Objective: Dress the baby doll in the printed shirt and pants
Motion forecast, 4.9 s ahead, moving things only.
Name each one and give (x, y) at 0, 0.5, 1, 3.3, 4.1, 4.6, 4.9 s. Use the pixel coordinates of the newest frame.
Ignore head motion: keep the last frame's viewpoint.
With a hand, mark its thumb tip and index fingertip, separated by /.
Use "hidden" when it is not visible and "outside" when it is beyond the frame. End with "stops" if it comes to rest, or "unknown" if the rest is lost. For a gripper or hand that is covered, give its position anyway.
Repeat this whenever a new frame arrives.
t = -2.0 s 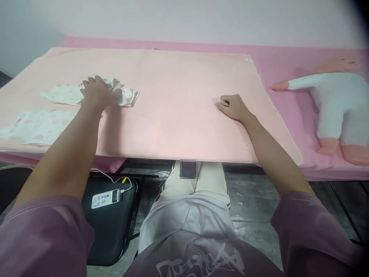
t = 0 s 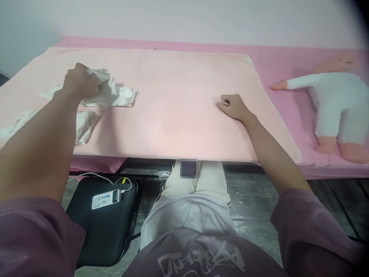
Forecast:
white printed baby shirt: (104, 86) (95, 47) (169, 71) (203, 102) (204, 99) stops
left hand: (103, 72)/(85, 71) (77, 24)/(60, 20) unknown
right hand: (218, 105)/(230, 105) (212, 98)/(225, 100) (228, 44)/(229, 57) (243, 84)/(246, 77) (196, 188)/(206, 186) (189, 161)/(197, 166) (194, 160)/(194, 163)

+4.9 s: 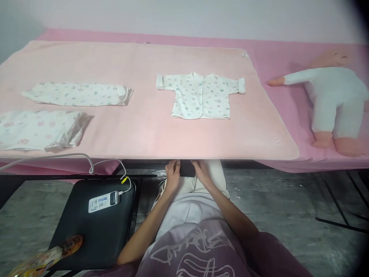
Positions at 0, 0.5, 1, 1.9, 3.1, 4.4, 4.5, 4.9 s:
left hand: (180, 161)/(181, 161) (179, 163)/(187, 161) (181, 161)/(187, 158) (185, 168)/(188, 159) stops
right hand: (192, 159)/(193, 162) (193, 167)/(190, 163) (189, 164)/(193, 158) (194, 169)/(191, 157) (193, 173)/(193, 158) (195, 167)/(192, 161) stops

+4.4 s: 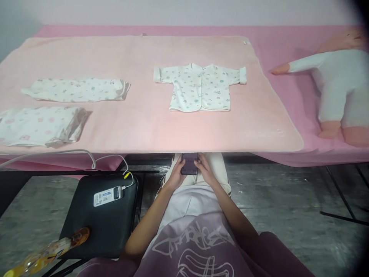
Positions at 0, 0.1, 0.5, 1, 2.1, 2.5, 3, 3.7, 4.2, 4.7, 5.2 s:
left hand: (186, 159)/(188, 154) (185, 159)/(188, 154) (184, 159)/(188, 154) (185, 161)/(189, 154) (185, 160)/(188, 154) (189, 162)/(189, 154) (184, 160)/(189, 154) (189, 166)/(189, 153) (186, 165)/(189, 153) (183, 161)/(189, 155) (185, 160)/(188, 153)
right hand: (194, 161)/(193, 156) (195, 161)/(193, 155) (194, 163)/(192, 153) (188, 166)/(193, 155) (195, 163)/(193, 152) (192, 161)/(192, 153) (194, 166)/(193, 153) (194, 164)/(193, 154) (192, 162)/(193, 155) (194, 164)/(192, 153) (186, 171)/(193, 152)

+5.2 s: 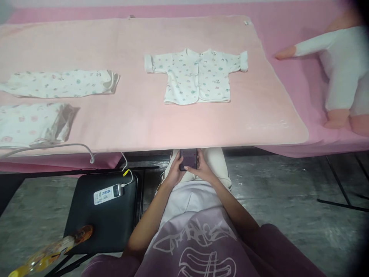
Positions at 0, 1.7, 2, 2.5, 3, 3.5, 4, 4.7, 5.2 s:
right hand: (185, 167)/(192, 147) (190, 155)/(190, 148) (192, 156)/(192, 149) (192, 155)/(192, 151) (199, 155)/(197, 153) (196, 155)/(196, 155) (197, 155)/(196, 154) (196, 155)/(195, 153) (190, 161)/(195, 150)

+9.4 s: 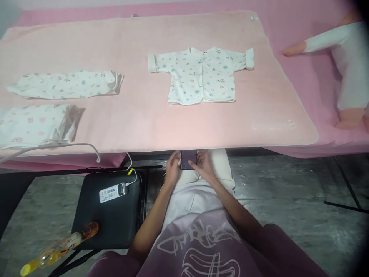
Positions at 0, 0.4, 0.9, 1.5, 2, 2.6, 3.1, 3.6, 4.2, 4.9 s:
left hand: (181, 155)/(181, 151) (184, 155)/(181, 151) (180, 155)/(181, 151) (183, 154)/(181, 151) (179, 156)/(181, 151) (145, 179)/(154, 182) (198, 64)/(196, 53) (194, 73)/(190, 63) (153, 39)/(154, 50) (158, 39)/(155, 48)
right hand: (189, 161)/(198, 153) (195, 157)/(198, 154) (193, 159)/(198, 153) (195, 156)/(198, 154) (199, 158)/(200, 156) (241, 171)/(246, 181) (200, 60)/(209, 62) (202, 73)/(205, 62) (230, 52)/(232, 46) (247, 47)/(251, 40)

